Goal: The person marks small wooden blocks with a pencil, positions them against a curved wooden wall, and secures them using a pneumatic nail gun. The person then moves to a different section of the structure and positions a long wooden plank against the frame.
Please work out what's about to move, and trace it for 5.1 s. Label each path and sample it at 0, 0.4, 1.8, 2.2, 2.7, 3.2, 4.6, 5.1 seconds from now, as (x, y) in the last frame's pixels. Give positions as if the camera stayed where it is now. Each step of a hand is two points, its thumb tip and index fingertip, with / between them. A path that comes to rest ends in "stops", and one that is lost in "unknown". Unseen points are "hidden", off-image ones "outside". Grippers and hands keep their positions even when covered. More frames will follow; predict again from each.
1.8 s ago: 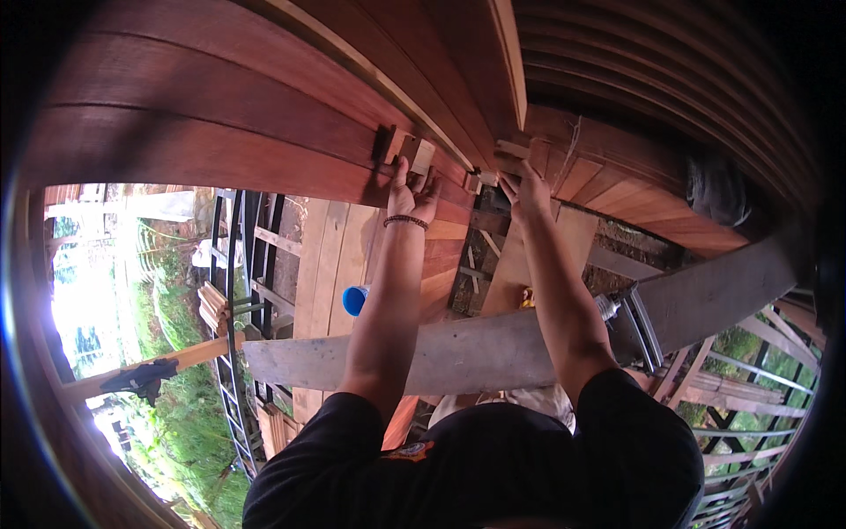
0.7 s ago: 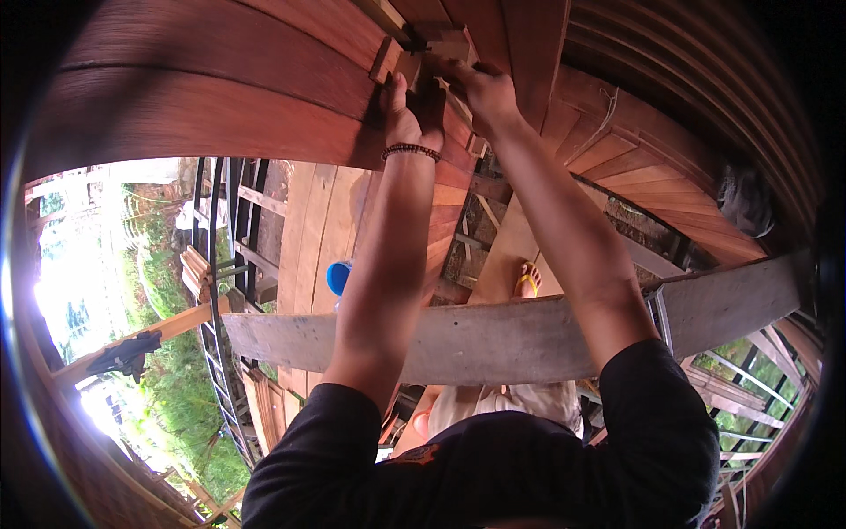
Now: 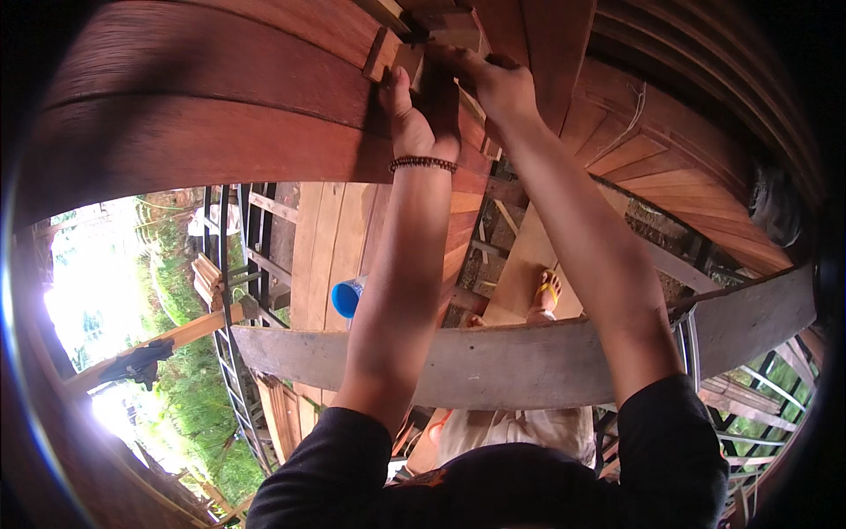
small stepped wooden block: (453, 34) (457, 37) (453, 46) (450, 46) (448, 47) (449, 47) (455, 52) (448, 44)
left hand: (395, 66)/(408, 55) (398, 69)/(406, 61) (386, 71)/(399, 61) (386, 68)/(399, 58) (388, 66)/(403, 60) (392, 64)/(409, 59) (374, 67)/(420, 77) (378, 70)/(404, 74)
right hand: (453, 50)/(460, 63) (463, 49)/(474, 57) (474, 40)/(464, 49) (471, 41)/(466, 50) (470, 41)/(469, 52) (470, 40)/(469, 52) (462, 38)/(458, 41) (458, 42)/(461, 46)

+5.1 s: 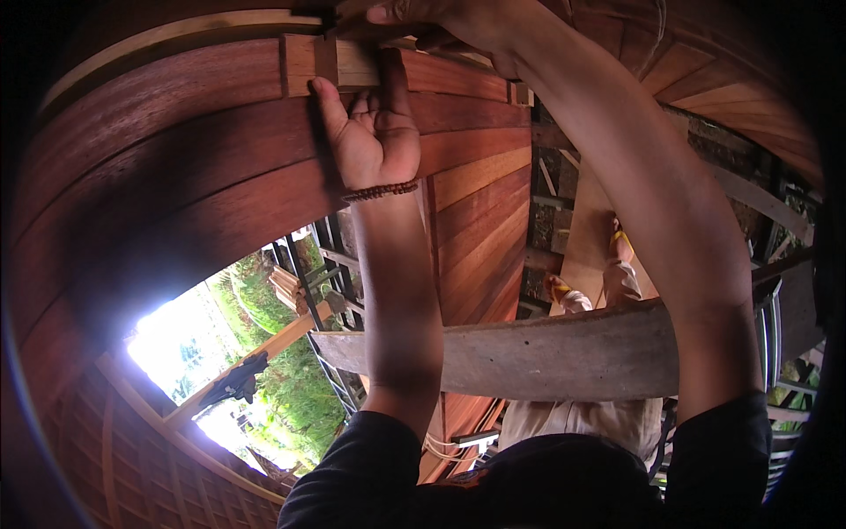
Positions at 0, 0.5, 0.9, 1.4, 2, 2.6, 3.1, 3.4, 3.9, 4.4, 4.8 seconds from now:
small stepped wooden block: (333, 63) (334, 62) (339, 63) (355, 60) (370, 50) (378, 46) (366, 46) (370, 43) (382, 43) (414, 29) (400, 33)
small stepped wooden block: (364, 20) (360, 19) (353, 4) (368, 10) outside outside (391, 3) (399, 8) (394, 2) outside outside
pneumatic nail gun with yellow hose: (768, 331) (768, 331) (768, 331) (768, 331) (768, 331) (768, 331) (768, 331) (768, 331) (754, 295) (515, 72) (462, 40)
left hand: (310, 84)/(358, 64) (312, 84)/(362, 65) (322, 83)/(385, 56) (414, 62)/(428, 44) (374, 32)/(404, 25) (380, 23)/(403, 15) (376, 23)/(398, 7) (376, 18)/(404, 6) (382, 16)/(407, 17) outside outside
right hand: (370, 13)/(383, 13) (377, 15)/(388, 10) (377, 16)/(393, 3) (413, 18)/(436, 12) (431, 7)/(456, 5) (427, 10)/(456, 7) unknown

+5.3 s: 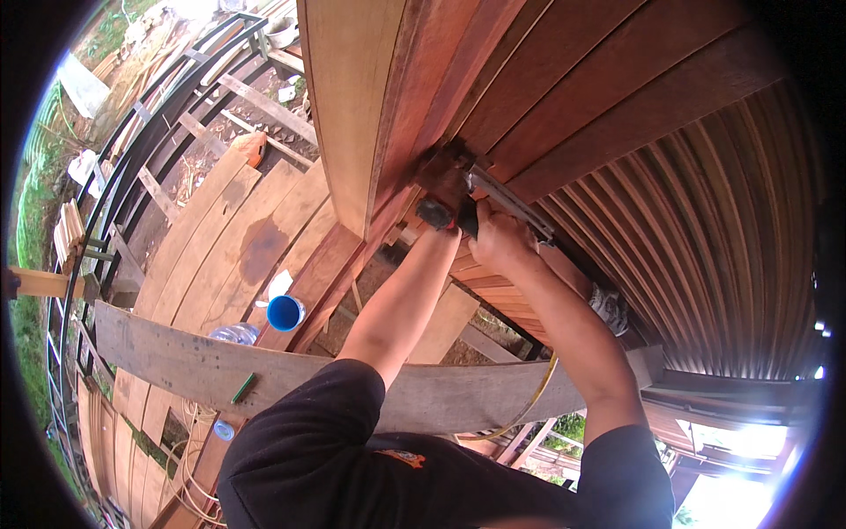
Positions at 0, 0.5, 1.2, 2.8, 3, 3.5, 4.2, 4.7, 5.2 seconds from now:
small stepped wooden block: (428, 168) (430, 170) (413, 159) (412, 162) (419, 161) (423, 157) (417, 160) (415, 163) (409, 159)
pneumatic nail gun with yellow hose: (473, 205) (480, 208) (466, 249) (468, 252) (510, 277) (578, 323) (512, 255) (487, 221) (489, 234)
left hand: (463, 159)/(469, 162) (455, 157)/(460, 153) (437, 160)/(428, 169) (431, 165)/(426, 174) (433, 170)/(432, 177) (426, 167)/(423, 169) (417, 171)/(415, 170) (410, 172)/(411, 171) (402, 172)/(403, 171)
right hand: (475, 237)/(487, 206) (483, 247)/(494, 204) (464, 274)/(462, 246) (468, 273)/(465, 244) (509, 303)/(515, 275) (558, 338)/(561, 334) (515, 264)/(509, 252) (488, 227)/(487, 226) (489, 236)/(489, 237)

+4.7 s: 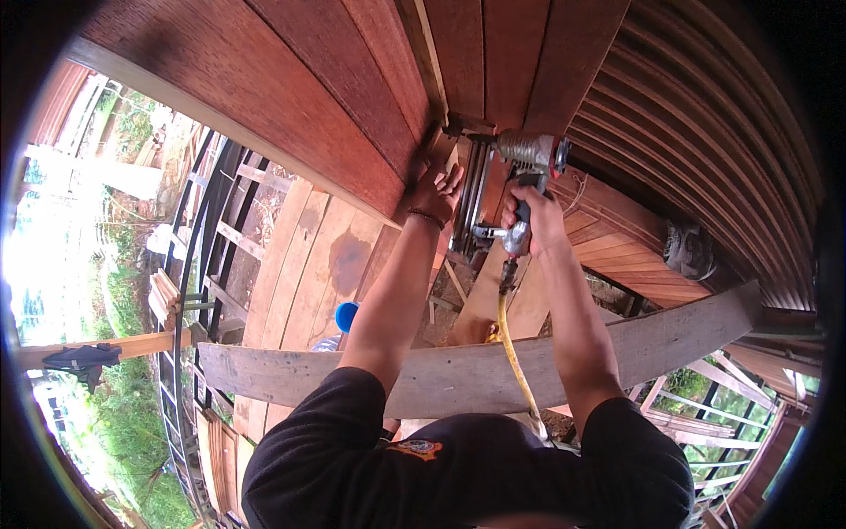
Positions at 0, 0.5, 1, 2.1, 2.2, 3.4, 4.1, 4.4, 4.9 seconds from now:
pneumatic nail gun with yellow hose: (512, 185) (521, 198) (514, 224) (480, 199) (480, 200) (471, 198) stops
left hand: (434, 159)/(439, 156) (428, 161)/(433, 159) (416, 143)/(421, 154) (419, 144)/(425, 158) (420, 144)/(425, 157) (415, 141)/(417, 158) stops
right hand: (514, 191)/(513, 191) (520, 200)/(521, 202) (511, 227)/(510, 229) (478, 205)/(474, 205) (478, 205)/(474, 204) (466, 207)/(463, 208) stops

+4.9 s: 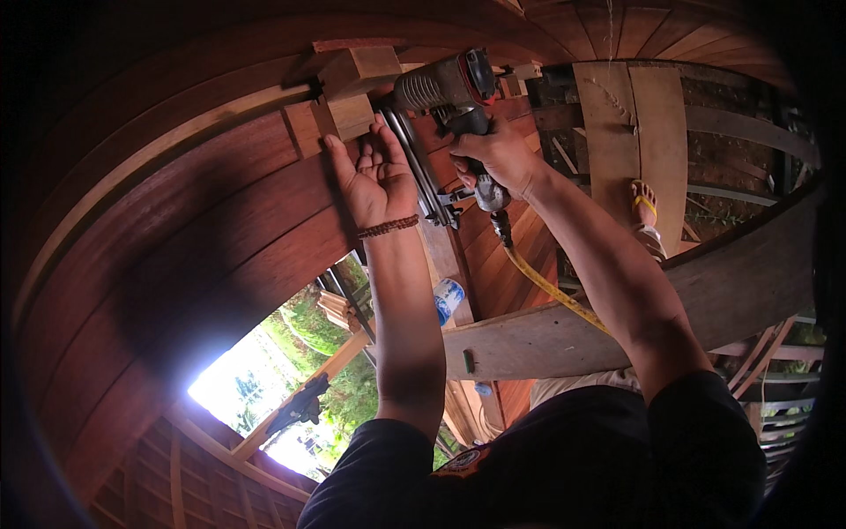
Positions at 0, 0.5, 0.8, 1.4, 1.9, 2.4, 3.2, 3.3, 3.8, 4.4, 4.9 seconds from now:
pneumatic nail gun with yellow hose: (444, 126) (480, 118) (501, 159) (392, 150) (414, 158) (512, 194) (692, 340) (674, 350) (480, 170) (464, 149) (463, 146)
left hand: (323, 139)/(364, 125) (324, 139)/(364, 124) (347, 181)/(362, 171) (161, 341)/(142, 387) (146, 384)/(134, 392) (141, 367)/(142, 380) (135, 353)/(141, 382) (134, 354)/(141, 382) (138, 342)/(143, 379) (146, 358)/(149, 377) (147, 369)/(149, 380)
right hand: (449, 146)/(445, 140) (479, 134)/(481, 132) (503, 186)/(503, 174) (390, 170)/(398, 172) (428, 175)/(431, 173) (518, 210)/(499, 182) (676, 355)/(686, 339) (660, 360)/(666, 344) (478, 166)/(468, 150) (470, 136)/(470, 136) (472, 139)/(467, 138)

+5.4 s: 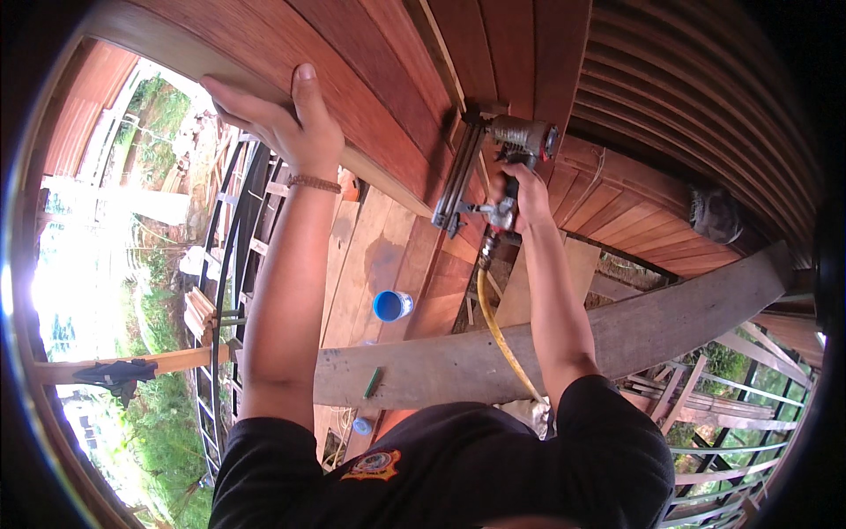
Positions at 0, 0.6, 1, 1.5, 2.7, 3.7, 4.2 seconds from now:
pneumatic nail gun with yellow hose: (498, 167) (497, 175) (511, 183) (547, 206) (506, 146) (524, 182) (518, 180)
left hand: (314, 66)/(207, 84) (342, 67)/(231, 80) (339, 66)/(224, 79) (337, 61)/(219, 75) (344, 60)/(219, 74) (326, 66)/(210, 80) (323, 66)/(209, 82)
right hand: (505, 165)/(504, 167) (511, 157)/(510, 161) (520, 182)/(518, 180) (558, 231)/(561, 195) (517, 171)/(512, 144) (529, 198)/(526, 177) (522, 197)/(517, 175)

